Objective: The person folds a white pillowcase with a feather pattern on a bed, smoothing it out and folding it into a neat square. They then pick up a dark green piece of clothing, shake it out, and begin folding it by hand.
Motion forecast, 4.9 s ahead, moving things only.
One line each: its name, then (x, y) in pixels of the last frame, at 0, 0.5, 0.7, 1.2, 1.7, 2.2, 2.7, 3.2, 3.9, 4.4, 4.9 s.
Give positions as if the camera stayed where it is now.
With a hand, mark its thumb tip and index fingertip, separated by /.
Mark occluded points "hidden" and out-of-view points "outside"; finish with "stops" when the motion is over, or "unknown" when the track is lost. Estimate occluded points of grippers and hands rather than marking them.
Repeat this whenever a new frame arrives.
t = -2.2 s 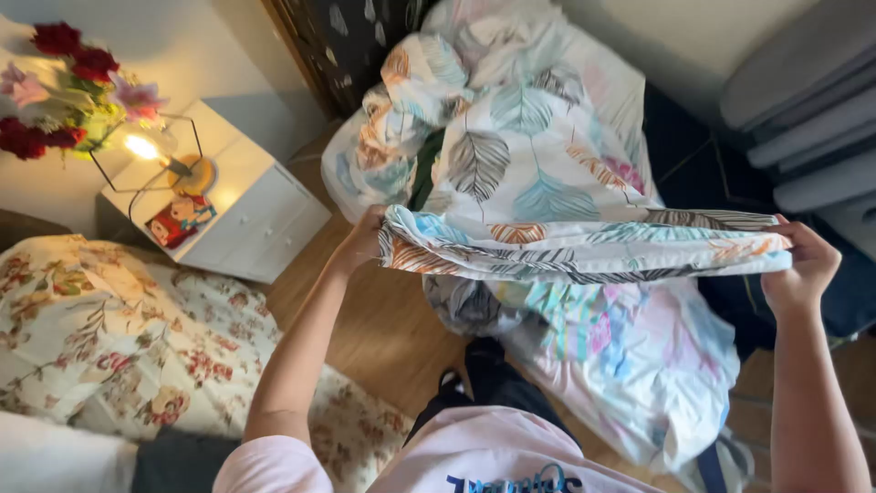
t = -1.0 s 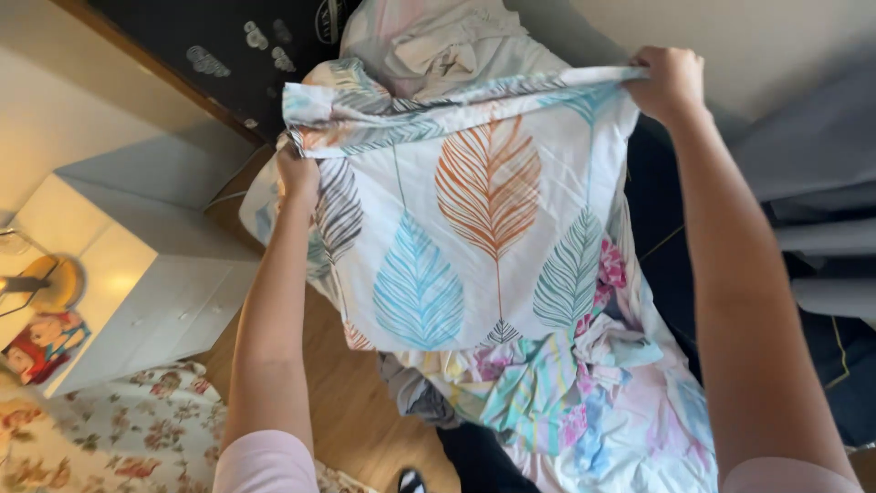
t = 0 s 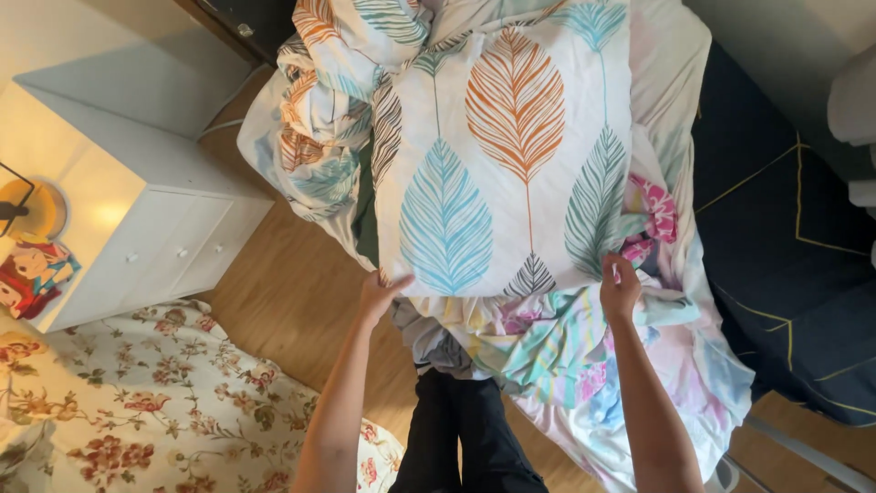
white feather-patterned pillowcase: (504, 157) (494, 165) (498, 170) (506, 177) (510, 175) (501, 196) (525, 80) (522, 94) (496, 190) (483, 201) (488, 187)
left hand: (421, 278)/(396, 286) (404, 258)/(395, 264) (394, 240)/(385, 245) (420, 285)/(412, 284) (363, 243)/(379, 254) (403, 270)/(388, 286) (342, 42)/(352, 71) (369, 141)/(358, 149) (452, 219)/(440, 187) (416, 193)/(390, 178) (479, 150)/(475, 114)
right hand: (606, 261)/(606, 255) (587, 249)/(592, 248) (640, 240)/(634, 237) (605, 255)/(613, 257) (624, 239)/(628, 256) (591, 282)/(619, 285) (753, 6)/(732, 45) (691, 128)/(685, 161) (516, 211)/(527, 188) (557, 185)/(575, 163) (495, 139)/(497, 104)

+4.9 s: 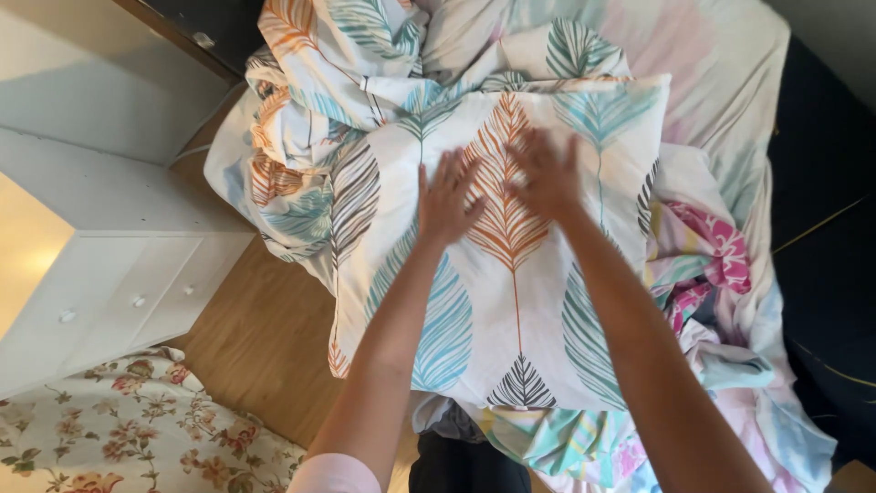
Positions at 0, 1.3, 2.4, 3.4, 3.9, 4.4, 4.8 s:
white feather-patterned pillowcase: (495, 244) (499, 196) (487, 237) (469, 268) (478, 304) (502, 337) (487, 332)
left hand: (484, 199)/(478, 157) (441, 344)/(443, 290) (403, 330)/(397, 312) (363, 377)/(373, 372) (364, 306)/(342, 285) (389, 275)/(348, 265) (400, 274)/(366, 267)
right hand: (503, 186)/(505, 144) (555, 292)/(577, 264) (531, 372)/(543, 343) (573, 373)/(563, 348) (588, 281)/(620, 262) (653, 261)/(660, 257) (507, 351)/(536, 284)

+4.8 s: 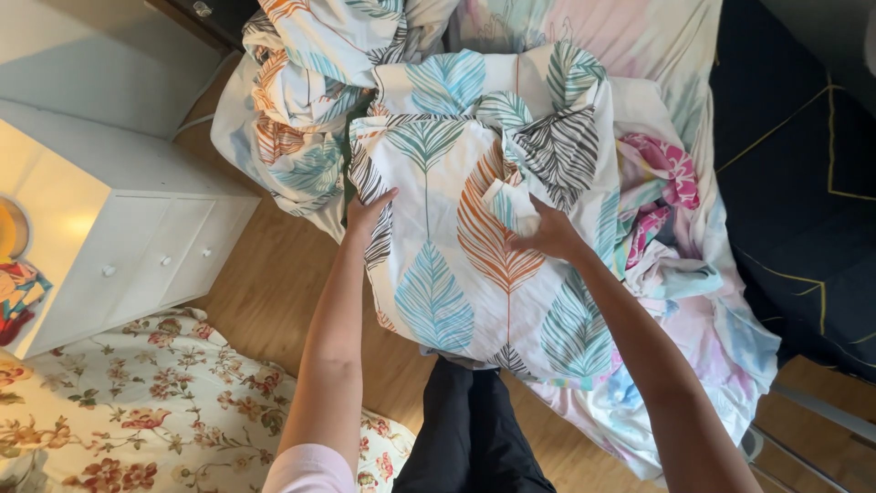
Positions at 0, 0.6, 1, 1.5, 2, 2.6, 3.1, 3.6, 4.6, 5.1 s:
white feather-patterned pillowcase: (486, 240) (487, 237) (493, 233) (513, 230) (541, 213) (516, 181) (500, 163) (510, 141) (491, 140) (503, 145)
left hand: (408, 190)/(375, 192) (399, 193)/(366, 180) (416, 224)/(388, 166) (482, 246)/(469, 210) (386, 135)/(364, 108) (497, 179)/(491, 138) (411, 190)/(378, 176) (391, 262)/(389, 272) (455, 268)/(445, 220) (471, 256)/(480, 225)
right hand: (504, 250)/(528, 195) (511, 280)/(492, 262) (559, 233)/(547, 236) (577, 231)/(562, 228) (741, 135)/(742, 132) (544, 172)/(564, 137) (582, 224)/(613, 195) (608, 263)/(611, 267) (524, 245)/(538, 211) (537, 283)/(537, 248)

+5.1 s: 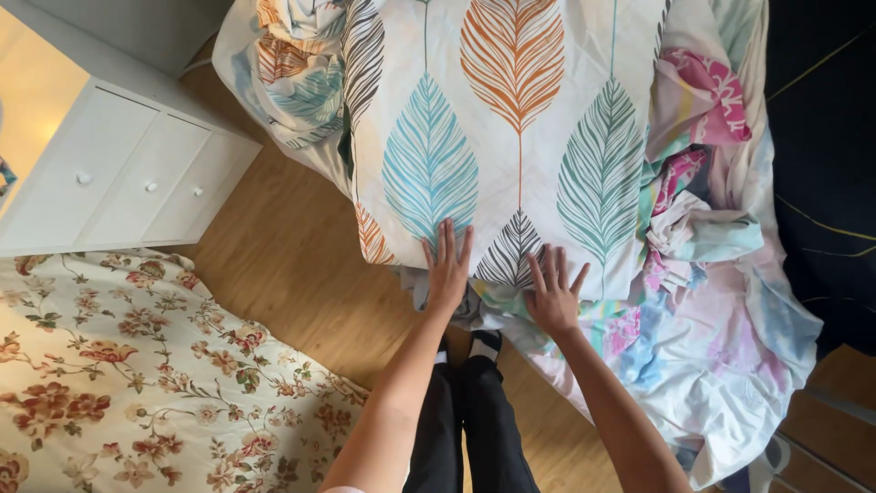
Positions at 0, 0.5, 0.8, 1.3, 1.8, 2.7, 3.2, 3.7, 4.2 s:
white feather-patterned pillowcase: (500, 144) (497, 131) (480, 130) (465, 123) (419, 144) (461, 118) (436, 193) (455, 212) (456, 213)
left hand: (461, 257)/(471, 226) (472, 247)/(479, 225) (426, 242)/(429, 218) (338, 226)/(340, 199) (57, 141)/(28, 94) (263, 1)/outside (255, 157)/(262, 132) (330, 272)/(339, 265) (447, 180)/(454, 156)
right hand: (527, 289)/(528, 252) (508, 266)/(495, 228) (503, 255)/(483, 237) (583, 228)/(579, 211) (829, 81)/(861, 3) outside (640, 182)/(619, 149) (553, 285)/(537, 270) (465, 184)/(469, 158)

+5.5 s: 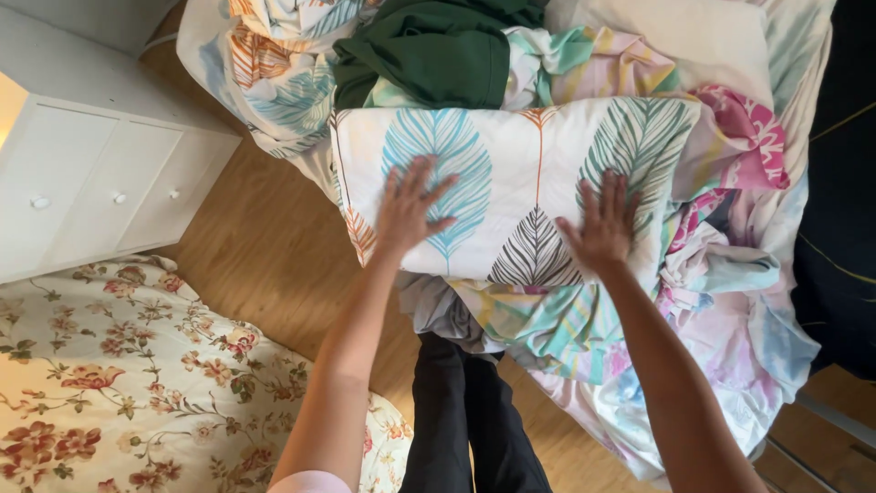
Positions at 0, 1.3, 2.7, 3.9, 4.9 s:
white feather-patterned pillowcase: (506, 189) (493, 211) (473, 192) (485, 177) (477, 227)
left hand: (458, 216)/(458, 174) (376, 270)/(372, 250) (462, 339)/(449, 309) (393, 264)/(423, 249) (410, 314)/(398, 281)
right hand: (554, 218)/(581, 178) (521, 198)/(528, 150) (485, 229)/(542, 180) (536, 274)/(511, 258) (504, 171)/(462, 215)

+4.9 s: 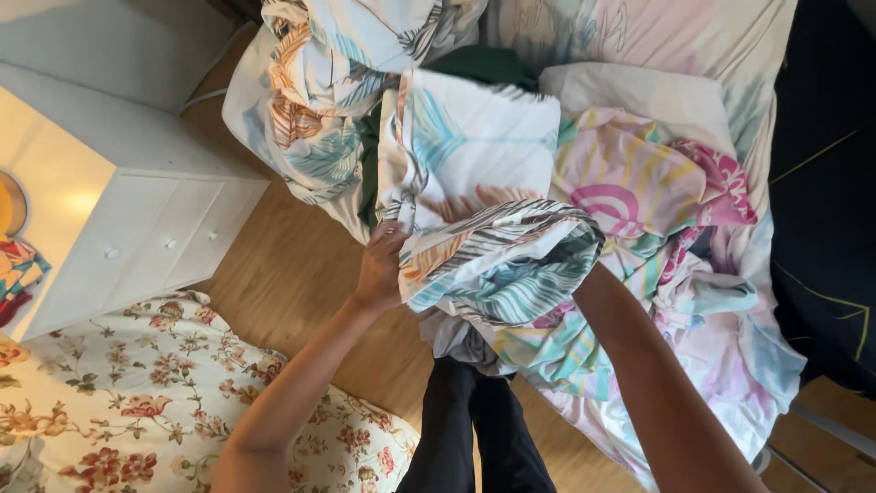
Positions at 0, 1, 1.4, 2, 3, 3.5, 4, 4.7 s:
white feather-patterned pillowcase: (486, 205) (508, 186) (499, 174) (502, 166) (489, 145) (484, 154) (487, 143) (502, 173)
left hand: (436, 269)/(424, 245) (426, 192)/(430, 189) (449, 202)/(446, 194) (433, 177)/(434, 191) (489, 136)/(468, 105) (476, 142)/(454, 111) (492, 139)/(492, 100) (442, 186)/(409, 176)
right hand: (506, 163)/(470, 203) (603, 149)/(582, 150) (592, 136)/(609, 120) (484, 76)/(496, 79) (545, 162)/(589, 147) (539, 196)/(550, 210) (498, 159)/(505, 123) (549, 173)/(571, 188)

